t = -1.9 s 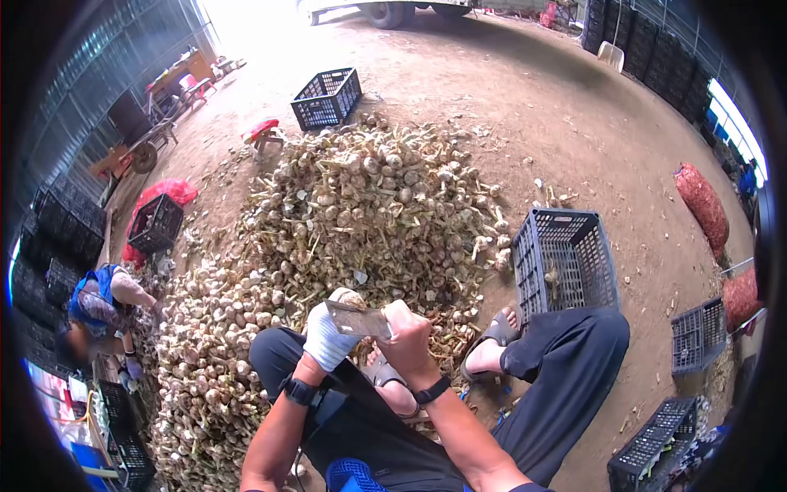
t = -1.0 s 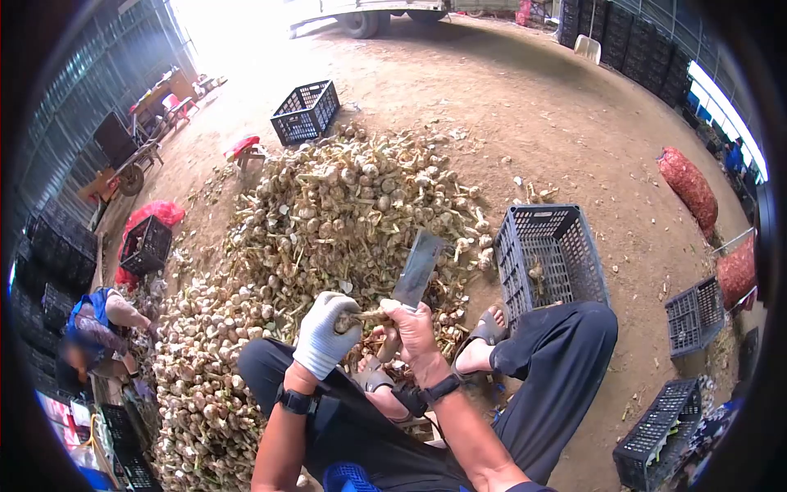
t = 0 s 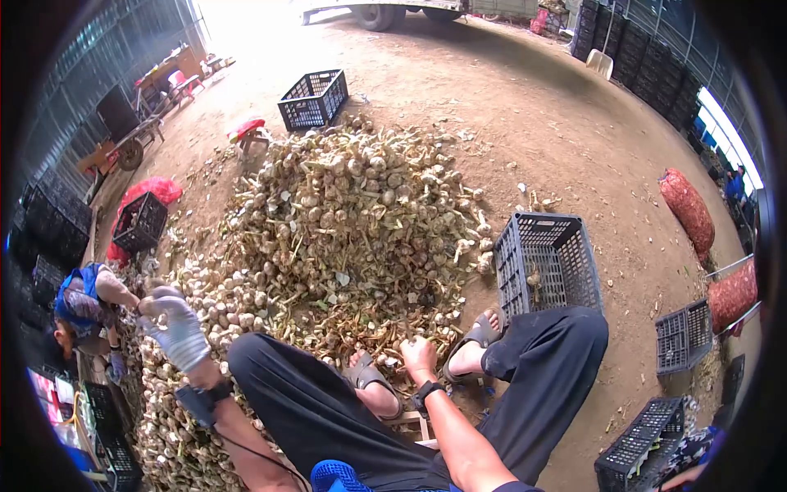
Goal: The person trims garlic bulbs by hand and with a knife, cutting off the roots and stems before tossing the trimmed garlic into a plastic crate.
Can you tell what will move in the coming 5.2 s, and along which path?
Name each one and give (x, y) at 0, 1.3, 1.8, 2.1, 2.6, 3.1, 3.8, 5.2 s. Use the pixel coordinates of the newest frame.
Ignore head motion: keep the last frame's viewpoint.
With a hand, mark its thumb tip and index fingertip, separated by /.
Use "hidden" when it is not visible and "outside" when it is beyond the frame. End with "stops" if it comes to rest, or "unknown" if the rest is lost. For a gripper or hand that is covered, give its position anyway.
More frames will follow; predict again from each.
cleaver knife: (407, 332) (444, 292) (356, 306) (423, 291) (353, 296) (375, 285) (384, 273) (385, 283)
garlic bulb: hidden hidden hidden hidden hidden (365, 313) (342, 301) (339, 305)
left hand: (141, 313)/(150, 281) (207, 307)/(220, 288) (211, 301)/(225, 284) (206, 307)/(217, 289) (213, 302)/(225, 285) (244, 302)/(255, 291) (363, 317)/(345, 289) (348, 312)/(349, 292)
right hand: (403, 341)/(408, 344) (440, 306)/(445, 308) (355, 313)/(361, 313) (421, 307)/(425, 311) (371, 305)/(373, 300) (364, 304)/(368, 309) (372, 299)/(384, 312) (371, 308)/(363, 318)

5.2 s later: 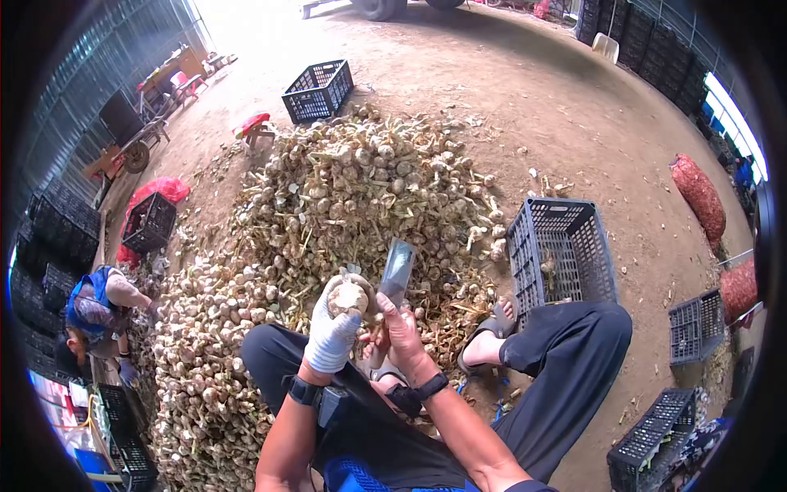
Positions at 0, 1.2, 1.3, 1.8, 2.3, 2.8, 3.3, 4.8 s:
cleaver knife: (396, 274) (394, 322) (408, 316) (434, 334) (419, 324) (369, 277) (331, 327) (405, 264)
garlic bulb: (348, 299) (337, 325) (334, 326) hidden hidden hidden hidden hidden
garlic bulb: hidden hidden hidden hidden (418, 334) (347, 301) (324, 307) (322, 307)
left hand: (358, 306)/(359, 284) (341, 305)/(348, 306) (335, 303)/(341, 302) (189, 315)/(203, 288) (245, 302)/(257, 285) (353, 322)/(348, 286) (348, 327)/(336, 303) (337, 321)/(324, 287)
right hand: (382, 300)/(375, 310) (393, 335)/(403, 338) (407, 334)/(413, 337) (428, 343)/(438, 347) (409, 335)/(422, 337) (345, 315)/(351, 295) (351, 335)/(361, 322) (375, 299)/(374, 297)

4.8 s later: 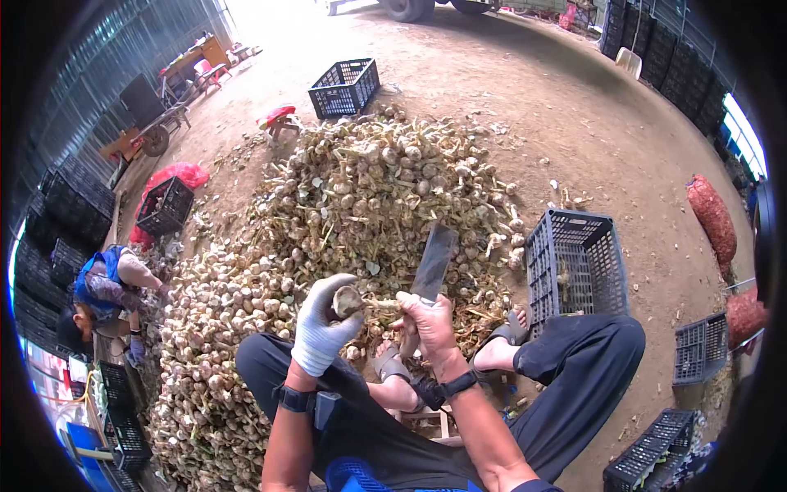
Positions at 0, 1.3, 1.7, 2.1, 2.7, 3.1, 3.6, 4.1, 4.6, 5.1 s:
cleaver knife: (432, 264) (422, 292) (404, 293) (400, 294) (389, 294) (357, 321) (371, 328) (432, 272) stops
garlic bulb: hidden hidden hidden (390, 294) (373, 292) (360, 298) (370, 305) (387, 297) (380, 305) (373, 307)
left hand: (362, 316)/(351, 282) (239, 279)/(265, 255) (247, 280)/(265, 259) (358, 315)/(359, 280) (378, 309)/(375, 279) (377, 320)/(365, 285) (384, 330)/(375, 301) (408, 314)/(397, 278) (399, 321)/(392, 282) (386, 306)/(383, 290)
right hand: (400, 297)/(398, 296) (427, 310)/(436, 310) (413, 313)/(422, 306) (387, 297)/(400, 296) (398, 304)/(414, 305) (383, 326)/(391, 313) (384, 324)/(392, 315) (407, 299)/(403, 307) (406, 295)/(401, 308) (402, 301)/(404, 307)

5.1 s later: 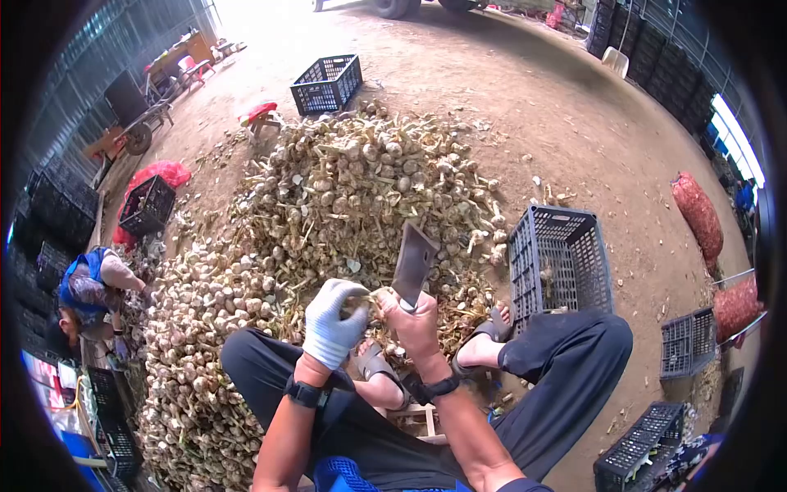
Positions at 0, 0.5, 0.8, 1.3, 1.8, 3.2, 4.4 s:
cleaver knife: (413, 264) (375, 304) (381, 338) (425, 325) (428, 317) (475, 316) (369, 292)
garlic bulb: (353, 306) (353, 327) (351, 327) hidden hidden hidden hidden
garlic bulb: hidden hidden hidden hidden hidden (435, 308) (378, 269)
left hand: (366, 305)/(362, 288) (358, 304)/(367, 302) (356, 310)/(360, 308) (133, 306)/(143, 277) (325, 323)/(320, 313) (426, 301)/(434, 296) (385, 296)/(383, 265)
right hand: (382, 300)/(385, 305) (375, 317)/(387, 312) (381, 334)/(388, 335) (420, 333)/(424, 336) (424, 335)/(426, 342) (456, 324)/(454, 332) (394, 306)/(403, 296)

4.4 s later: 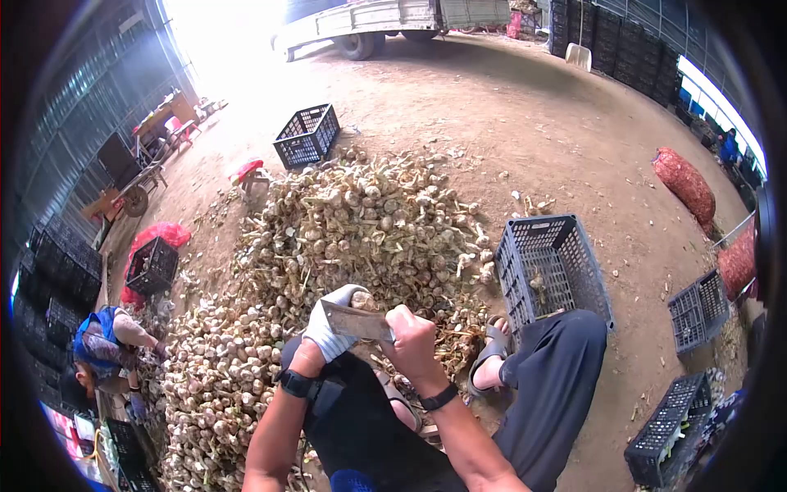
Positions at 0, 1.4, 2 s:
cleaver knife: (357, 322) (380, 320) (427, 284)
left hand: (372, 324)/(366, 298) (382, 320)/(370, 296) (381, 308)/(391, 287)
right hand: (380, 332)/(386, 321) (391, 331)/(400, 327) (405, 309)/(394, 313)

